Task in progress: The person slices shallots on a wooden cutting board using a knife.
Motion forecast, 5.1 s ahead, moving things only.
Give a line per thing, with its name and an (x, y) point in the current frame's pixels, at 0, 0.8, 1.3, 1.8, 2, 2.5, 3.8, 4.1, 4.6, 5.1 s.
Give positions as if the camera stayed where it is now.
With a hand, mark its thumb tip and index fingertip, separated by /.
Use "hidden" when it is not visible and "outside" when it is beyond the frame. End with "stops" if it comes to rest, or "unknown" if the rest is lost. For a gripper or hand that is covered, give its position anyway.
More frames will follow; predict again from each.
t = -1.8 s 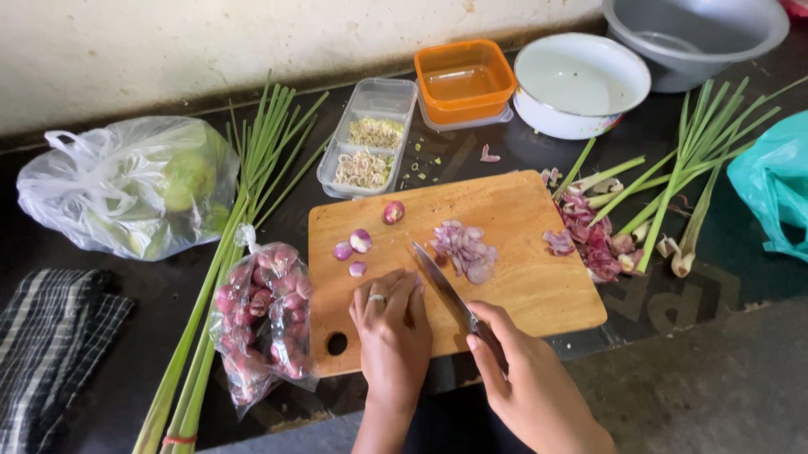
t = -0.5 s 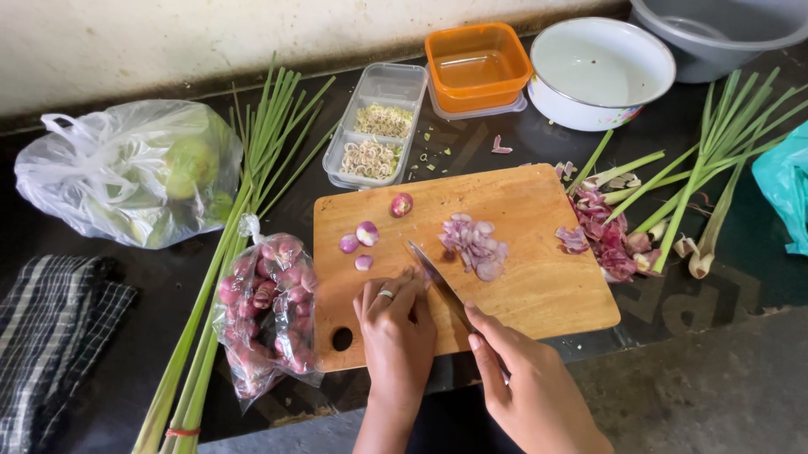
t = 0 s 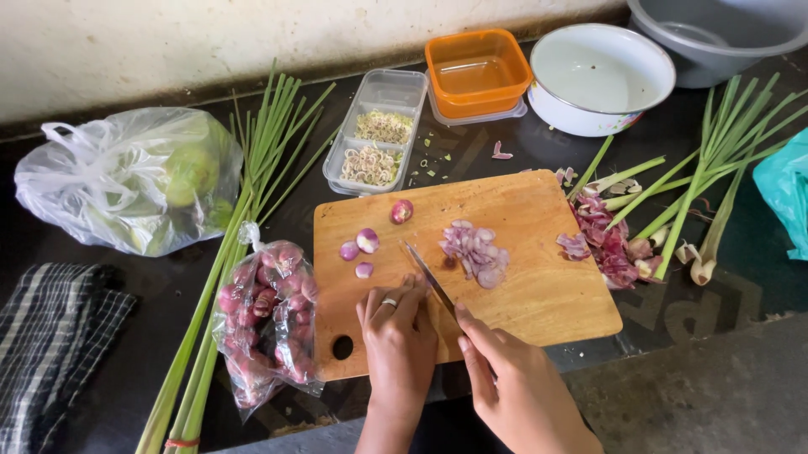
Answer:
small kitchen knife with dark handle: (451, 306) (451, 310) (439, 294) (444, 305) (450, 313) (437, 292) (444, 297) (436, 284) (441, 296) (427, 277)
right hand: (464, 348)/(457, 304) (463, 344)/(461, 313) (451, 328)/(445, 301) (460, 351)/(454, 310) (470, 362)/(459, 315) (457, 339)/(448, 300) (458, 340)/(456, 298) (450, 320)/(446, 288) (455, 340)/(450, 295) (446, 322)/(439, 284)

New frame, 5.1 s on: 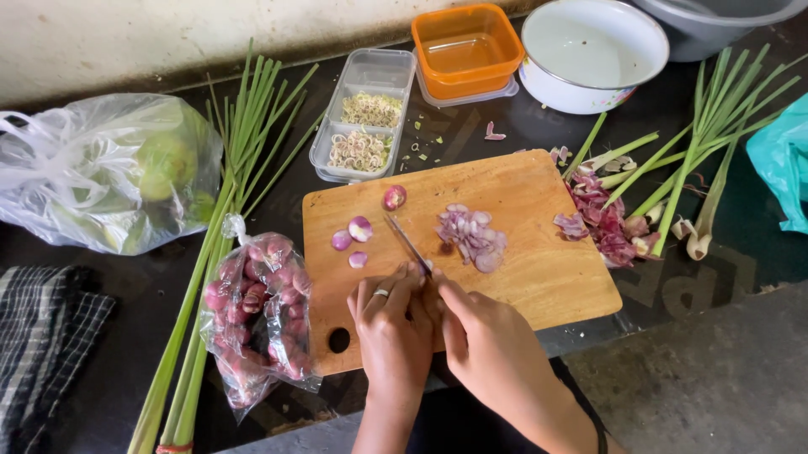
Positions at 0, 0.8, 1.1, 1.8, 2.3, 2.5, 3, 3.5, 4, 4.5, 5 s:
small kitchen knife with dark handle: (428, 272) (441, 291) (438, 285) (436, 286) (433, 283) (432, 282) (429, 282) (424, 274) (434, 286) (430, 282) (434, 289)
right hand: (449, 318)/(440, 279) (461, 336)/(452, 294) (452, 325)/(449, 287) (451, 326)/(446, 288) (449, 321)/(445, 283) (447, 325)/(440, 284) (446, 329)/(440, 288) (441, 317)/(434, 278) (450, 332)/(444, 290) (448, 335)/(439, 287) (453, 348)/(443, 296)

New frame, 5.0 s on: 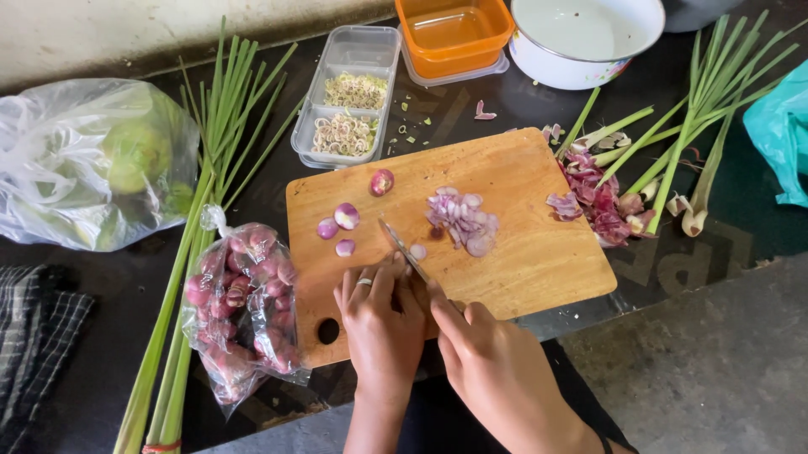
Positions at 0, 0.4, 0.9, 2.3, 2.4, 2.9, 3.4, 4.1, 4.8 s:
small kitchen knife with dark handle: (428, 280) (428, 278) (430, 278) (426, 277) (421, 271) (428, 282) (416, 264) (426, 279) (440, 293)
right hand: (448, 339)/(437, 287) (451, 330)/(441, 287) (444, 320)/(441, 278) (442, 327)/(437, 287) (438, 319)/(435, 286) (445, 334)/(440, 293) (435, 313)/(427, 268) (445, 330)/(436, 282) (463, 348)/(443, 295)

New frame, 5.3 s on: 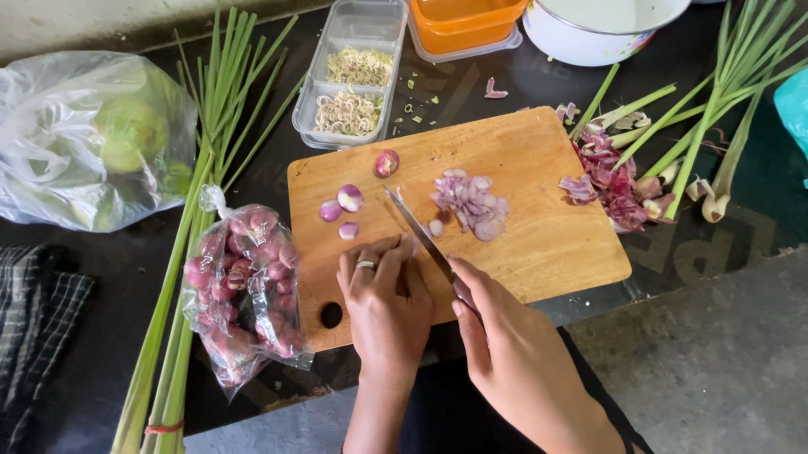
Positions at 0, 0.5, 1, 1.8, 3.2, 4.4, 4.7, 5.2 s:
right hand: (457, 309)/(458, 256) (455, 307)/(459, 267) (455, 310)/(459, 273) (451, 312)/(446, 266) (450, 315)/(444, 274) (466, 315)/(456, 274) (459, 313)/(452, 275) (456, 317)/(446, 272)

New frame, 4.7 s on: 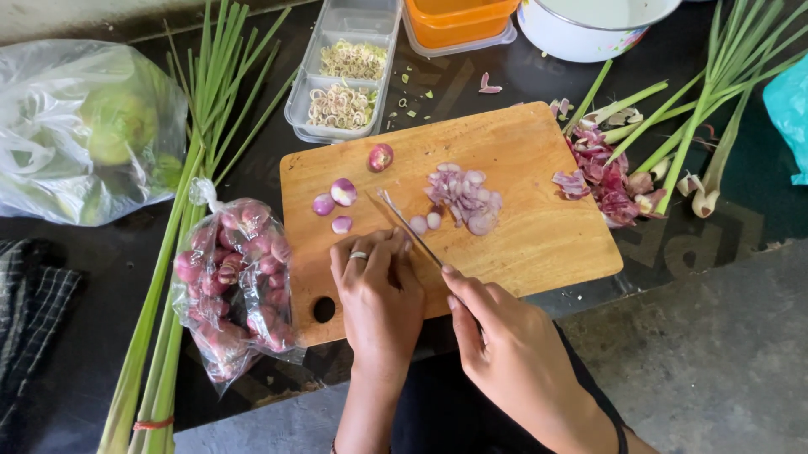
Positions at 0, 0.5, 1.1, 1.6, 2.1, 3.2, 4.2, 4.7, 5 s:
small kitchen knife with dark handle: (437, 261) (432, 261) (419, 249) (429, 263) (425, 261) (446, 286) (427, 253) stops
right hand: (455, 306)/(448, 269) (452, 311)/(442, 266) (437, 295)/(430, 259) (450, 312)/(441, 270) (447, 308)/(436, 268) (467, 337)/(452, 293) (447, 298)/(437, 263) stops

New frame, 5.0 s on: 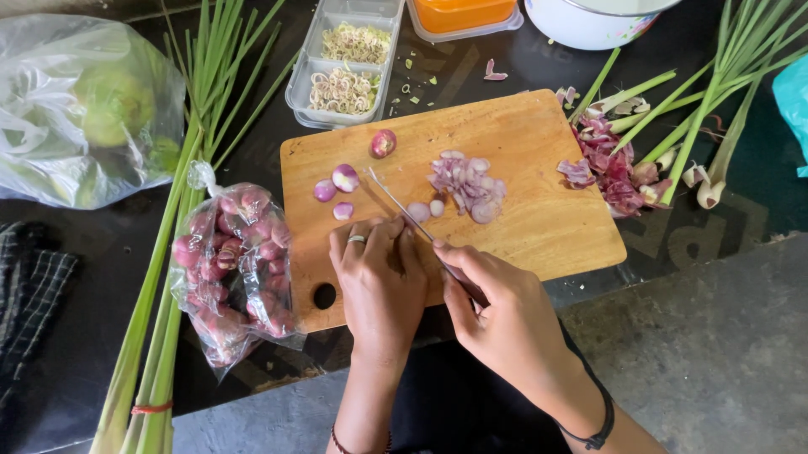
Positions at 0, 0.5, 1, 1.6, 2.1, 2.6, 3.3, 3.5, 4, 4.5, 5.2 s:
small kitchen knife with dark handle: (429, 237) (427, 237) (426, 235) (420, 232) (438, 251) (444, 260) (449, 251) stops
right hand: (445, 281)/(440, 250) (445, 282)/(440, 251) (444, 280)/(437, 251) (441, 280)/(434, 253) (459, 301)/(450, 264) (464, 307)/(453, 269) (466, 297)/(460, 261) stops

